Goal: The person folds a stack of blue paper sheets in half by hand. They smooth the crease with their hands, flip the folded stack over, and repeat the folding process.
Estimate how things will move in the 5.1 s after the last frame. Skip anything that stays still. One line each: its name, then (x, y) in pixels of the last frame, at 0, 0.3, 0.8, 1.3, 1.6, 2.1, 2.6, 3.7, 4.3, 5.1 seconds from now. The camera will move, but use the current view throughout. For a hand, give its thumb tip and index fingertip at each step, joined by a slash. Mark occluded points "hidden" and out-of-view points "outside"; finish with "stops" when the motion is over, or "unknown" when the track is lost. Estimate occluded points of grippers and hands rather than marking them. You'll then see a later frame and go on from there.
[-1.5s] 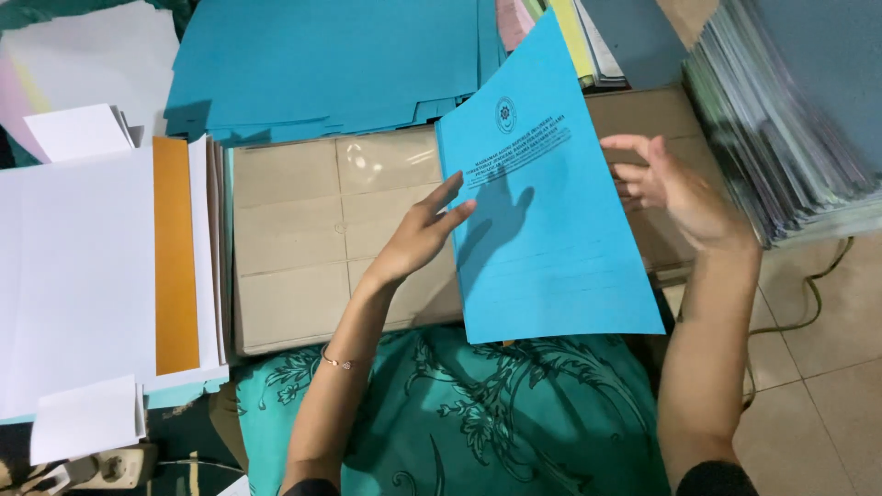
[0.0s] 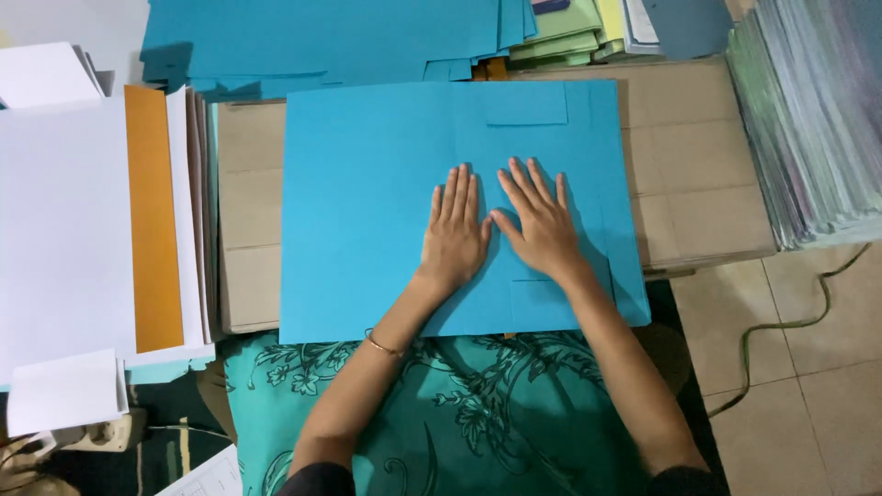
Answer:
left hand: (494, 220)/(475, 178) (487, 173)/(465, 133) (481, 133)/(462, 97) (483, 135)/(462, 98) (483, 134)/(463, 98) (483, 133)/(464, 97) (482, 133)/(464, 97) (479, 133)/(461, 98) (482, 137)/(458, 104) (489, 293)/(473, 252)
right hand: (492, 215)/(497, 174) (493, 214)/(495, 176) (497, 205)/(521, 161) (493, 182)/(518, 134) (488, 139)/(513, 90) (481, 101)/(493, 60) (547, 98)/(581, 66) (598, 253)/(624, 205) (561, 339)/(588, 246) (485, 278)/(482, 235)

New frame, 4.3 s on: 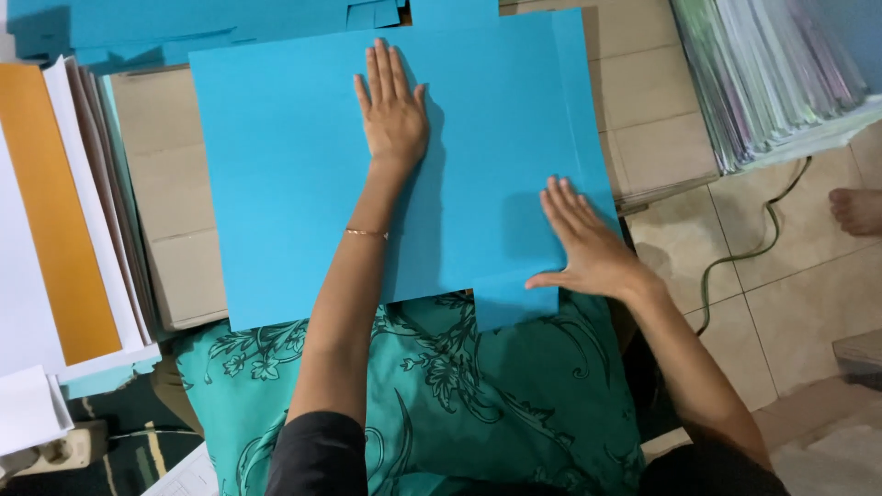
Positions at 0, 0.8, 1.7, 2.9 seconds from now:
left hand: (423, 83)/(391, 47) (447, 248)/(427, 208) (439, 193)/(410, 152) (449, 259)/(428, 210)
right hand: (525, 284)/(543, 188) (443, 233)/(433, 188) (412, 48)/outside (578, 177)/(608, 168)

